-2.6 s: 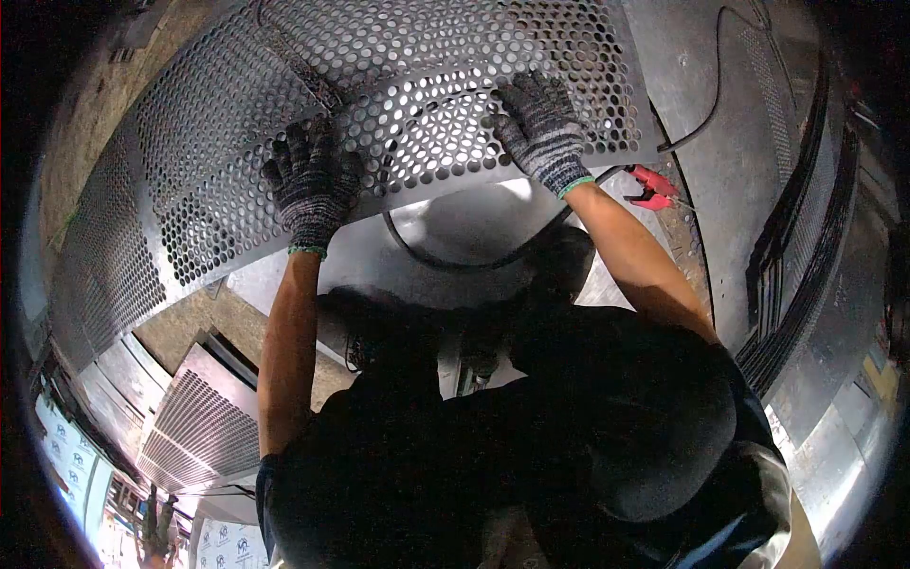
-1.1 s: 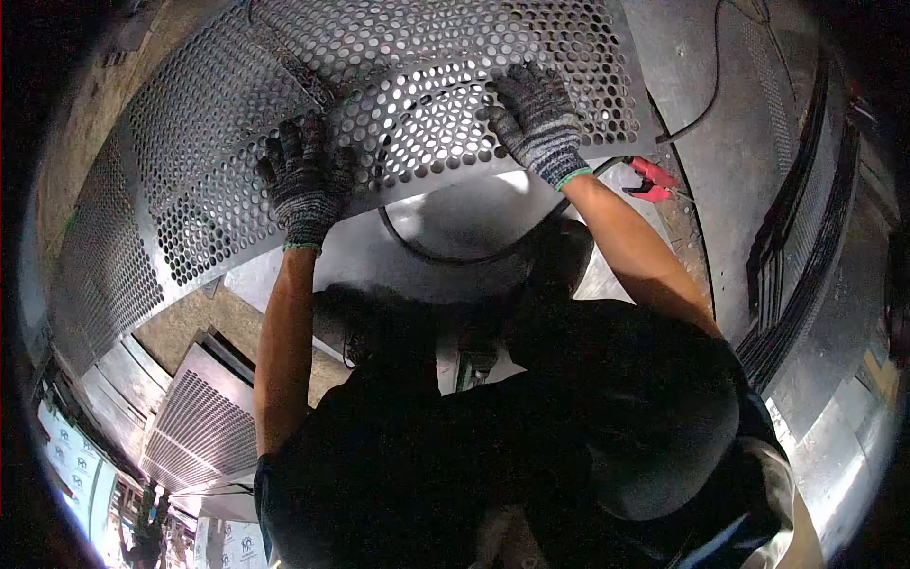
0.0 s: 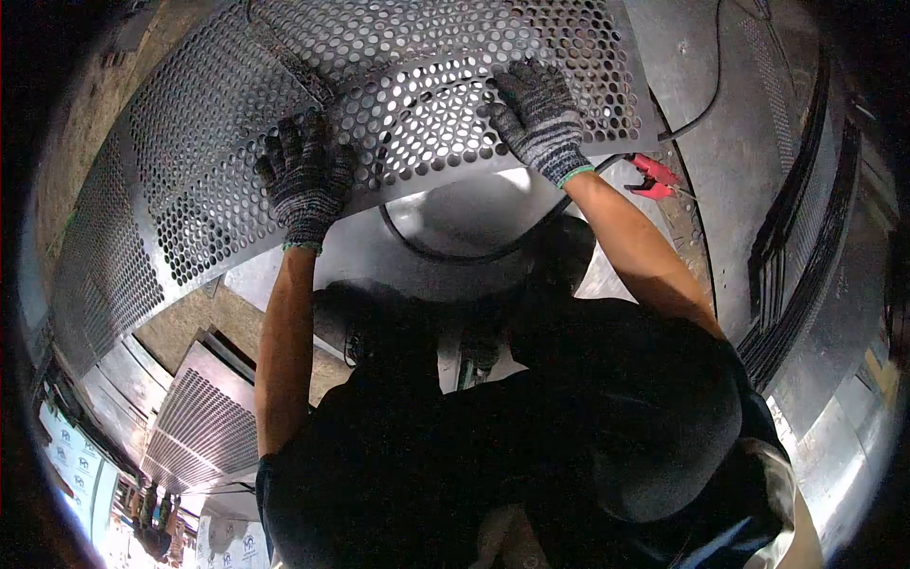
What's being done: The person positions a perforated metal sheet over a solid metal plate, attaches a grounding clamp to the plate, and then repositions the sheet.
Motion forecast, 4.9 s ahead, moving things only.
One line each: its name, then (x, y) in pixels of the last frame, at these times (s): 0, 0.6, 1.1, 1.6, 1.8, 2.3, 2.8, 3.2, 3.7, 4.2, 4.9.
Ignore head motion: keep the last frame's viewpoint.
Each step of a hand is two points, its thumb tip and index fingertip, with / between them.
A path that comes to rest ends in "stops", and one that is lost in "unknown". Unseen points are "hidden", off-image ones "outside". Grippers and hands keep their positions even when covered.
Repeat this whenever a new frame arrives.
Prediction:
large perforated metal sheet: (331, 124) (345, 101) (362, 88) (359, 78) (344, 81) (368, 79) (364, 78) (342, 103) (336, 102) (369, 85) (378, 90)
left hand: (345, 147)/(312, 112) (340, 151)/(314, 113) (324, 165)/(304, 127) (319, 174)/(300, 139) (324, 186)/(297, 146) (313, 223)/(306, 177) (290, 222)/(299, 167) (363, 265)/(361, 211) (359, 267)/(359, 220) (348, 269)/(353, 219) (343, 260)/(357, 214)
right hand: (495, 109)/(498, 78) (494, 108)/(503, 76) (494, 104)/(498, 74) (503, 112)/(510, 78) (538, 189)/(544, 157) (671, 219)/(673, 223) (659, 201)/(662, 198) (655, 201)/(658, 206) (656, 200)/(658, 203) (664, 203)/(667, 210) (680, 242)/(679, 251)

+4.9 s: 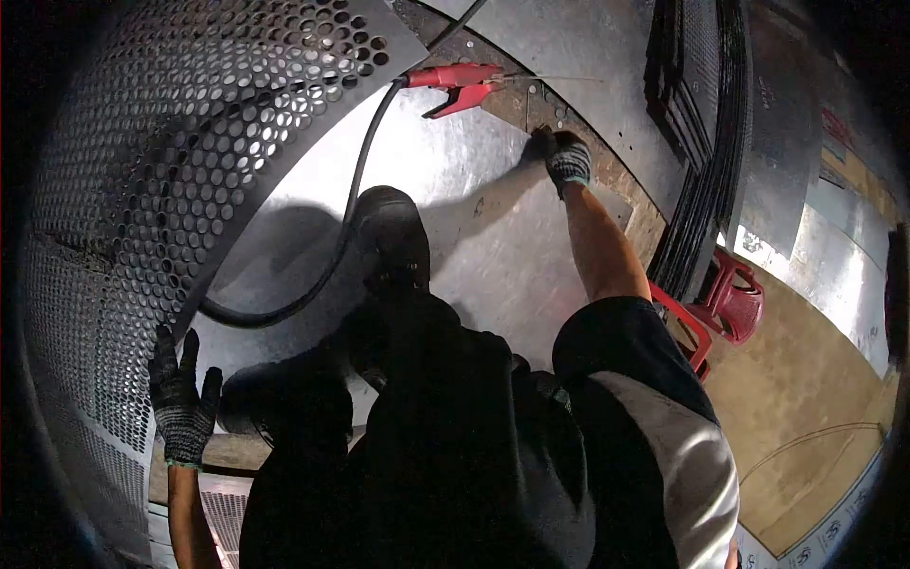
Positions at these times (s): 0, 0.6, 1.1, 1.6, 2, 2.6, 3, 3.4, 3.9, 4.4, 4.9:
large perforated metal sheet: (135, 220) (132, 226) (131, 226) (132, 229) (132, 231) (129, 233) (129, 237) (133, 237) (130, 239) (130, 241) (130, 269)
left hand: (206, 375)/(187, 334) (206, 371)/(186, 329) (207, 370)/(187, 329) (206, 368)/(186, 329) (207, 369)/(186, 329) (208, 369)/(185, 328) (210, 369)/(187, 329) (212, 368)/(189, 328) (212, 368)/(187, 329) (210, 359)/(186, 322) (216, 280)/(219, 234)
right hand: (542, 130)/(550, 139) (516, 117)/(529, 116) (519, 100)/(530, 107) (507, 103)/(519, 98) (522, 85)/(525, 85) (545, 99)/(542, 99) (533, 94)/(539, 98) (519, 98)/(533, 98) (520, 96)/(533, 99) (516, 136)/(515, 139) (226, 304)/(220, 267)

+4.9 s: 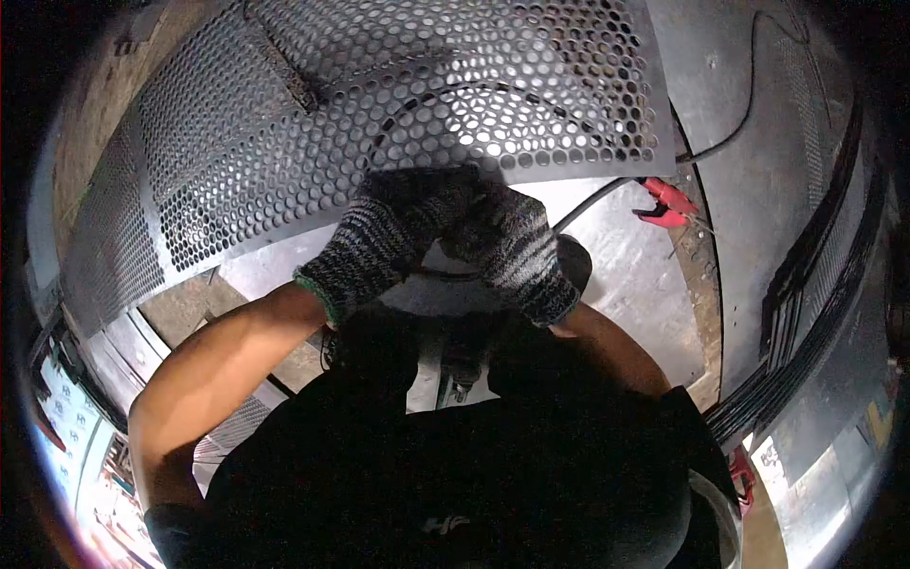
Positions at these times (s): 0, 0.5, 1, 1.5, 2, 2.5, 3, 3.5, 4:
large perforated metal sheet: (327, 128) (327, 128) (311, 124) (348, 104) (372, 92) (360, 94) (360, 84) (379, 103) (345, 116)
black welding cable: (448, 276) (448, 276) (448, 276) (448, 276) (448, 276) (448, 276) (448, 276) (448, 276) (415, 282)
left hand: (445, 212)/(479, 183) (424, 240)/(434, 247) (324, 283)/(338, 269) (223, 285)/(224, 285) (217, 262)/(206, 261) (236, 230)/(225, 220) (270, 215)/(258, 204) (312, 211)/(309, 193) (344, 193)/(341, 175)
right hand: (441, 237)/(451, 204) (430, 253)/(428, 213) (628, 122)/(649, 98) (666, 99)/(650, 111) (692, 168)/(704, 119) (701, 151)/(695, 117) (712, 132)/(719, 110) (730, 148)/(733, 137) (686, 105)/(687, 144)

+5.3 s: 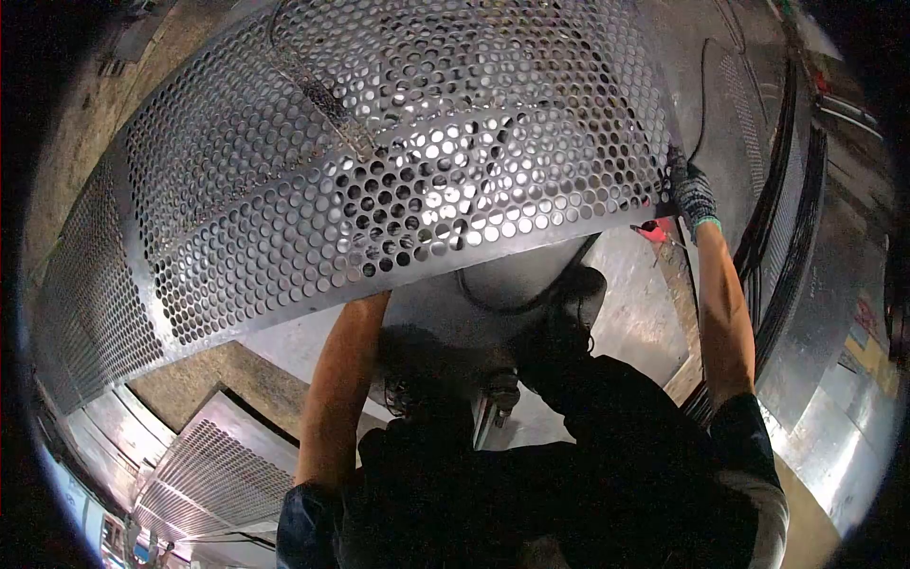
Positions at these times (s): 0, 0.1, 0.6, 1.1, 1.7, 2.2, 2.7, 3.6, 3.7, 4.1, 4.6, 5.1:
large perforated metal sheet: (363, 159) (364, 157) (360, 160) (363, 156) (365, 155) (368, 164) (364, 161) (357, 160) (358, 157) (367, 156) (384, 153) (393, 137)
black welding cable: (498, 310) (499, 310) (517, 296) (522, 298) (542, 313) stops
left hand: (406, 216)/(389, 197) (414, 216)/(398, 196) (458, 221)/(442, 200) (493, 213)/(480, 192) (543, 219)/(536, 185) (546, 225)/(541, 199) (519, 189)/(551, 183) (526, 295)/(533, 266) (517, 285)/(517, 264) (534, 254)/(539, 235) (518, 232)/(524, 220) (483, 211)/(483, 188)
right hand: (672, 146)/(671, 170) (672, 146)/(669, 171) (666, 149)/(664, 174) (670, 150)/(666, 174) (659, 153)/(657, 173) (653, 150)/(656, 165) (653, 151)/(657, 168) (647, 148)/(647, 159) (646, 148)/(648, 159) (643, 146)/(652, 139) (642, 190)/(659, 174) (541, 152)/(560, 108)

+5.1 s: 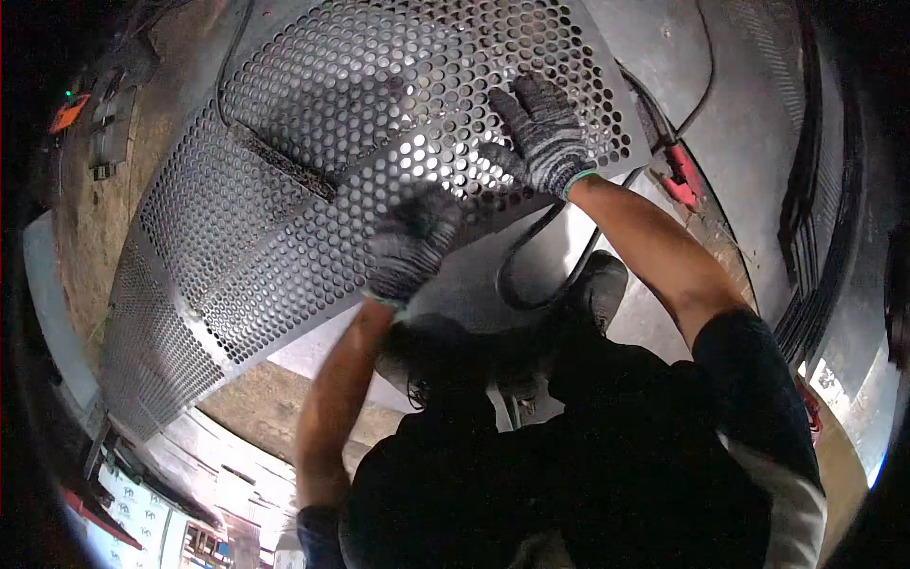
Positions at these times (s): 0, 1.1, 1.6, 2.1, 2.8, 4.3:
left hand: (445, 219)/(442, 197) (441, 111)/(427, 101) (439, 108)/(428, 101) (438, 117)/(423, 87) (433, 106)/(425, 101) (428, 119)/(419, 96)

